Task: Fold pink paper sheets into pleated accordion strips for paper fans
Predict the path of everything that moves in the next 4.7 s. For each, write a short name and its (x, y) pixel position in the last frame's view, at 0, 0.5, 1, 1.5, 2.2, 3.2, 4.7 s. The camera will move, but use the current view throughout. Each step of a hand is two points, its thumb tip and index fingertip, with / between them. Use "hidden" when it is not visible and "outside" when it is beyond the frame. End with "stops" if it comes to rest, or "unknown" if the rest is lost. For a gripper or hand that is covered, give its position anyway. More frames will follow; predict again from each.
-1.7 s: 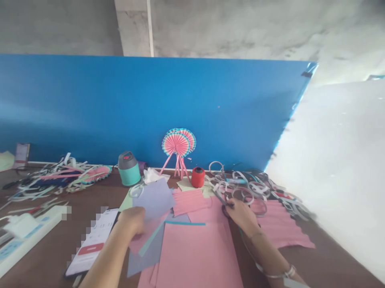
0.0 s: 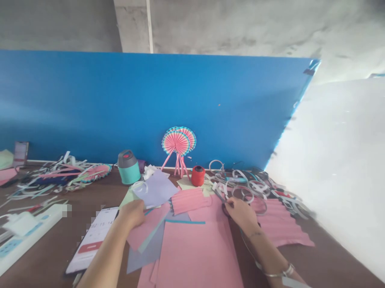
left hand: (143, 218)/(143, 214) (149, 229)/(155, 225) (193, 229)/(198, 227) (190, 220)/(195, 223) (198, 228)/(203, 232) (199, 230)/(204, 230) (203, 235)/(206, 228)
right hand: (229, 204)/(227, 206) (220, 201)/(215, 200) (200, 222)/(196, 223) (209, 215)/(203, 212) (222, 221)/(223, 224) (223, 222)/(224, 226) (224, 225)/(228, 229)

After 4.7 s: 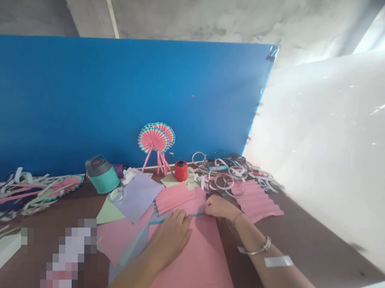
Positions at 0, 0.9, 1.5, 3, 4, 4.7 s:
pink paper sheet with blue edge: (188, 250) (188, 249) (188, 245) (183, 241) (184, 243) (197, 241)
left hand: (189, 229)/(193, 220) (189, 230)/(193, 219) (186, 228)/(189, 217) (177, 209)/(179, 215) (178, 210)/(178, 210) (189, 233)/(188, 240)
right hand: (209, 214)/(213, 217) (210, 213)/(214, 218) (206, 210)/(206, 211) (196, 202)/(198, 206) (193, 204)/(196, 209) (199, 197)/(199, 200)

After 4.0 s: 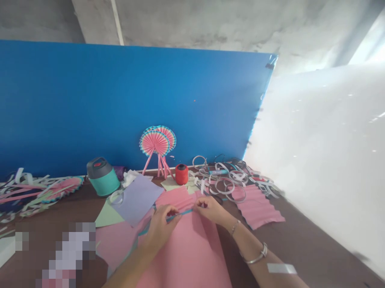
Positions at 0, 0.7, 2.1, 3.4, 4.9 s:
pink paper sheet with blue edge: (183, 248) (197, 247) (184, 251) stops
pale green paper strip: hidden hidden (175, 203) (169, 223) (170, 224)
left hand: (178, 215)/(178, 214) (189, 238)/(188, 245) (170, 201)/(169, 206) (153, 223)/(155, 228) (152, 225)/(154, 226)
right hand: (193, 208)/(196, 213) (199, 201)/(200, 204) (179, 203)/(179, 210) (182, 216)/(178, 217) (182, 215)/(180, 219)

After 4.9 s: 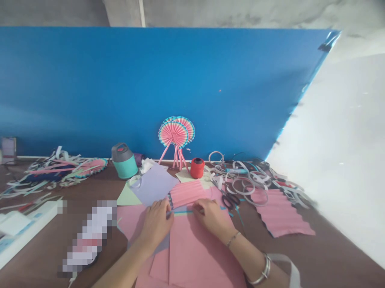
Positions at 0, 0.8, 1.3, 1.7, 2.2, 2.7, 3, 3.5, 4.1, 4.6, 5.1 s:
pale green paper strip: (183, 214) (185, 214) (189, 214) (189, 214) (194, 212) (193, 215) (195, 215) (195, 214) (195, 216) (186, 216) (186, 216)
left hand: (167, 213)/(169, 214) (167, 213)/(168, 215) (167, 213)/(168, 214) (166, 213)/(168, 215) (163, 211)/(167, 214) (195, 240)/(202, 230) (193, 240)/(200, 231) (191, 239)/(198, 231) (187, 233)/(202, 224) (199, 227)/(205, 227) (199, 226)/(208, 223)
right hand: (196, 209)/(194, 211) (206, 209)/(197, 205) (214, 210)/(203, 205) (210, 208)/(206, 202) (224, 198)/(222, 196) (217, 190)/(214, 194) (219, 176)/(215, 178) (215, 170)/(213, 171) (220, 215)/(212, 213) (222, 216)/(214, 211) (223, 216)/(213, 210)

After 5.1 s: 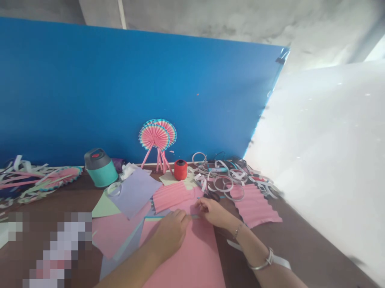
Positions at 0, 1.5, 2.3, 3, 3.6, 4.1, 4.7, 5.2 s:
pink paper sheet with blue edge: (179, 250) (178, 244) (177, 244) (177, 243) (177, 243) (178, 244) (180, 247) (187, 212)
pale green paper strip: (168, 219) (164, 216) (165, 215) (165, 214) (165, 214) (167, 215) (180, 217) (173, 221)
left hand: (181, 228)/(190, 223) (184, 214)/(188, 207) (182, 211)/(184, 214) (179, 210)/(181, 214) (180, 210)/(182, 210) (186, 219)/(189, 223) (178, 222)/(184, 214) (169, 194)/(168, 193)
right hand: (205, 214)/(196, 210) (203, 207)/(201, 211) (198, 207)/(198, 212) (201, 201)/(200, 209) (203, 203)/(196, 202) (203, 203)/(203, 209) (206, 200)/(203, 200) (201, 205)/(197, 198)

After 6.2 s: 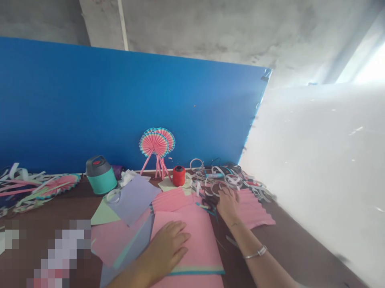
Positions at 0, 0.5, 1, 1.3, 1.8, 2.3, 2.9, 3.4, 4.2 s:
thin white tape roll: (220, 190) (198, 193) (191, 206) (191, 207) (186, 206) (206, 198) (205, 198) (205, 201) (206, 195)
left hand: (185, 249)/(191, 238) (172, 218)/(177, 208) (178, 223)/(183, 213) (176, 222)/(183, 210) (172, 215)/(173, 218) (155, 199)/(145, 199) (156, 206)/(151, 204) (156, 209)/(151, 207) (154, 202)/(149, 204)
right hand: (223, 200)/(216, 194) (200, 203)/(199, 204) (186, 219)/(188, 219) (186, 220)/(185, 220) (190, 219)/(187, 223) (204, 202)/(201, 206) (212, 207)/(212, 215) (214, 210)/(210, 215) (212, 199)/(208, 205)

